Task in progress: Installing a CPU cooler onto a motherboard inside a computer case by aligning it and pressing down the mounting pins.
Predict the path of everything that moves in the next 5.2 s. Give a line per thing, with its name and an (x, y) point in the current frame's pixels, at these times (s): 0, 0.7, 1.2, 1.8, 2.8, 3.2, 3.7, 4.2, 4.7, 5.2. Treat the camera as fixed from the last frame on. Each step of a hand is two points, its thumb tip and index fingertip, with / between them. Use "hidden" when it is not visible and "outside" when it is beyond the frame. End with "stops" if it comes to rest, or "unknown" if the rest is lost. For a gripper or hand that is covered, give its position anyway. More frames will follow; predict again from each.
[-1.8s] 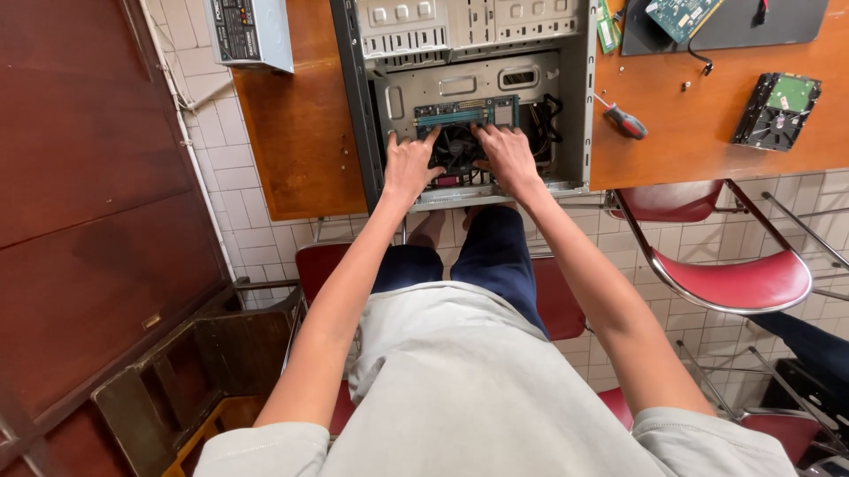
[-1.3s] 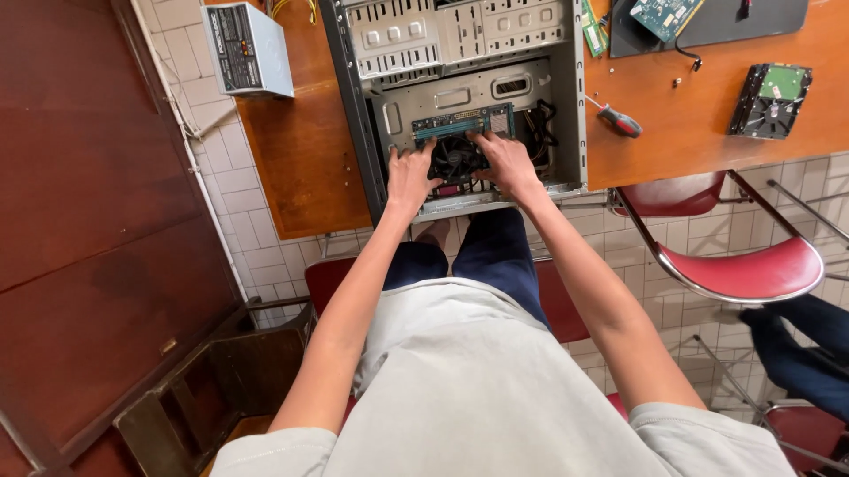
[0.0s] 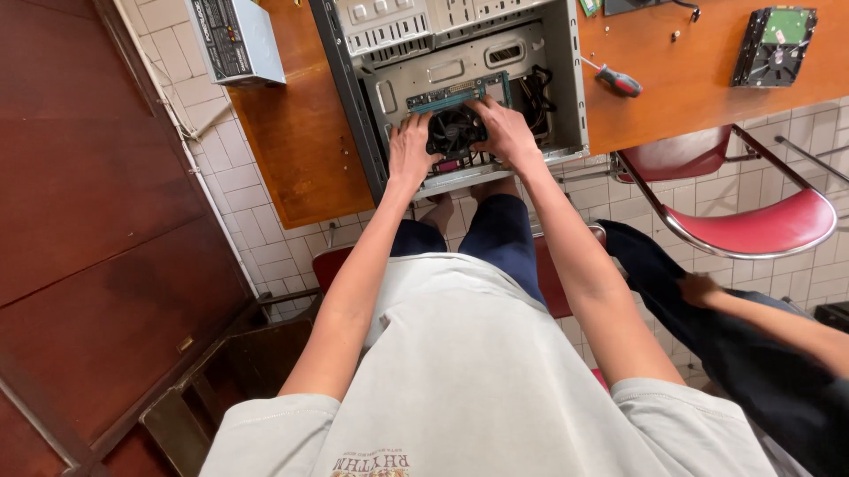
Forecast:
left hand: (440, 159)/(429, 114) (442, 157)/(432, 113) (441, 159)/(433, 114) (435, 165)/(432, 116) (433, 162)/(440, 108) (440, 156)/(444, 117) (436, 157)/(442, 120) (415, 163)/(449, 132) (436, 156)/(427, 130) (437, 157)/(422, 139)
right hand: (473, 151)/(465, 107) (473, 150)/(463, 107) (471, 151)/(459, 105) (475, 149)/(463, 106) (472, 152)/(462, 105) (471, 149)/(470, 98) (474, 143)/(474, 98) (500, 154)/(503, 153) stops

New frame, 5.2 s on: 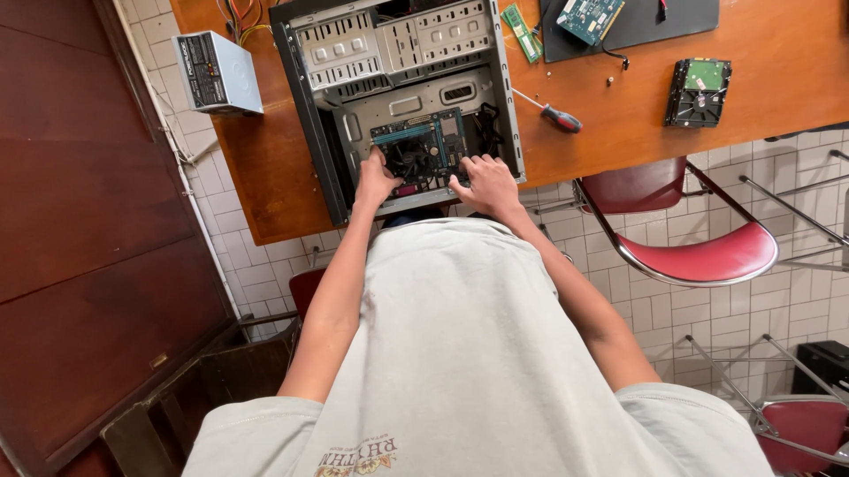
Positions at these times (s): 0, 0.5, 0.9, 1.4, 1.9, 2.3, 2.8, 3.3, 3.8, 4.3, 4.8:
left hand: (400, 180)/(387, 163) (398, 177)/(383, 169) (402, 181)/(387, 154) (422, 177)/(421, 142) (426, 180)/(419, 146) (428, 179)/(419, 144) (429, 179)/(422, 140) (422, 178)/(422, 141) (421, 181)/(424, 146) stops
right hand: (451, 180)/(464, 174) (453, 181)/(465, 174) (454, 181)/(465, 173) (456, 183)/(466, 173) (457, 181)/(467, 174) (457, 181)/(467, 173) (455, 181)/(469, 175) (456, 175)/(471, 171) (468, 155)/(477, 158) (468, 159)/(477, 164) (466, 161)/(475, 166)

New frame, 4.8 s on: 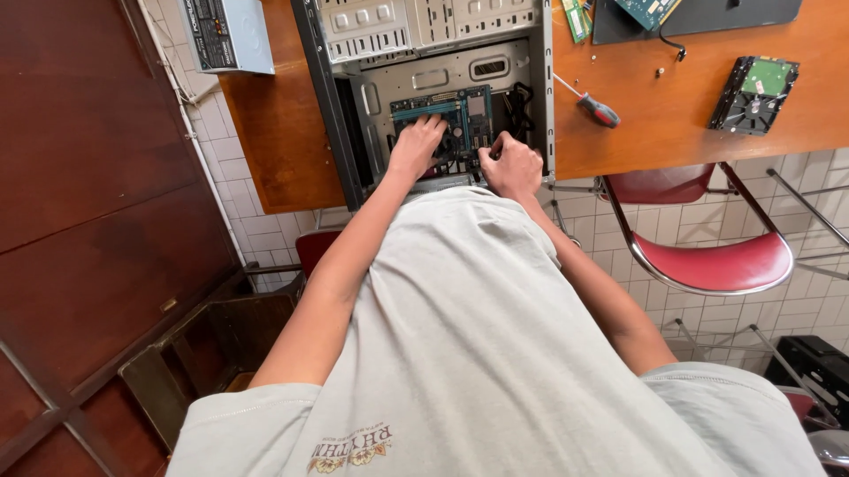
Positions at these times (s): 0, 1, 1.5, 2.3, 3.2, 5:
left hand: (430, 164)/(440, 129) (414, 163)/(411, 135) (411, 163)/(411, 136) stops
right hand: (486, 152)/(495, 158) (443, 151)/(436, 123) (447, 156)/(448, 126) (484, 176)/(487, 178) stops

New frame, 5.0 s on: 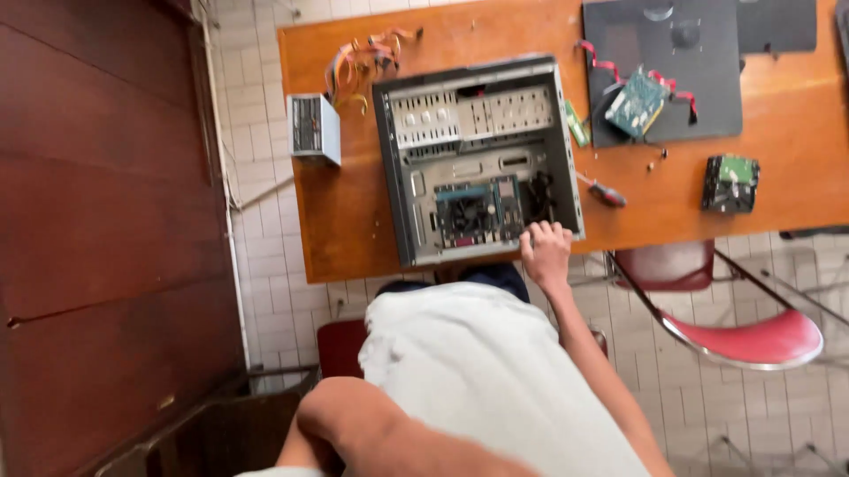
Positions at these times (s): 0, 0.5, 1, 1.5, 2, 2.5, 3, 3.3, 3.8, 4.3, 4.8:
red and grey screwdriver: (604, 192) (604, 192) (604, 192) (604, 192) (604, 192) (604, 192) (604, 192) (593, 179) (600, 185) (588, 209) (587, 206)
right hand: (526, 231)/(529, 236) (520, 227)/(523, 232) (512, 253)/(517, 242) (526, 255)/(527, 240) (529, 255)/(533, 236) (532, 257)/(531, 237) (538, 244)/(541, 225) (591, 198)/(602, 178) (596, 197)/(605, 186) (582, 220)/(593, 215) (501, 216)/(496, 211)

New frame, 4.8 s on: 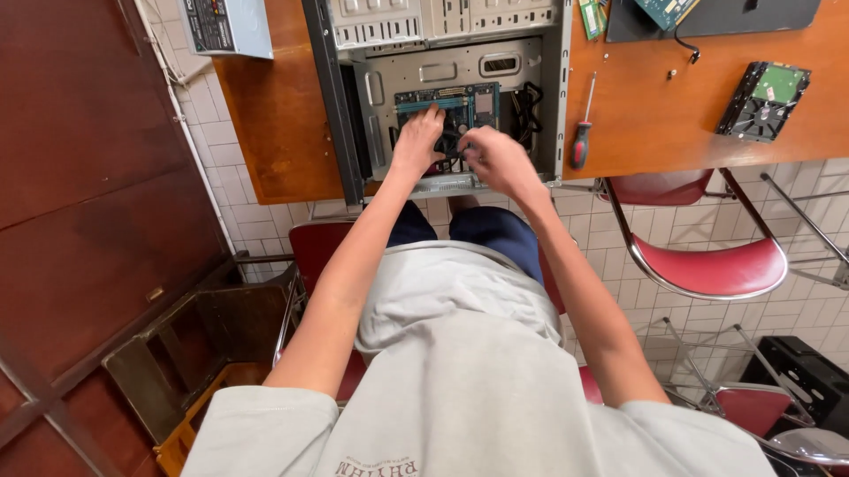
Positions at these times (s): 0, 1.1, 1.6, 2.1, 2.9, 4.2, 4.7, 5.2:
left hand: (441, 160)/(439, 117) (400, 166)/(406, 167) stops
right hand: (473, 151)/(467, 145) (456, 140)/(477, 144) (461, 157)/(457, 157) (468, 144)/(471, 161) (476, 136)/(485, 146) (468, 134)/(482, 140) stops

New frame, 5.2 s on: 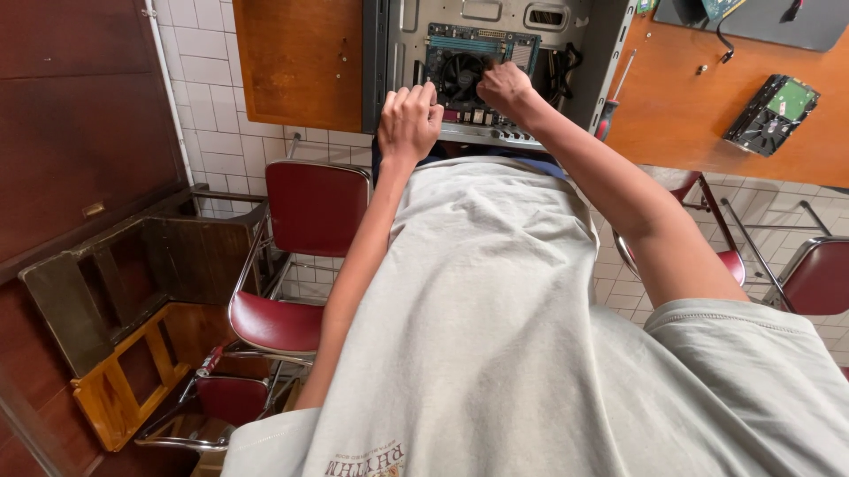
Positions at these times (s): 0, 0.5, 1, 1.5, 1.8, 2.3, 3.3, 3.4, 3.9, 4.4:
left hand: (430, 102)/(430, 106) (431, 102)/(430, 106) (431, 101)/(429, 105) (430, 103)/(429, 107) (431, 102)/(429, 107) (432, 102)/(429, 107) (430, 102)/(427, 107) (430, 103)/(427, 107) (434, 106)/(434, 82) (460, 101)/(466, 62)
right hand: (493, 92)/(504, 96) (492, 92)/(503, 96) (492, 91)/(503, 96) (493, 93)/(498, 93) (491, 90)/(502, 93) (491, 90)/(498, 101) (495, 86)/(498, 102) (490, 99)/(495, 101) (592, 102)/(607, 84) (586, 101)/(595, 87)

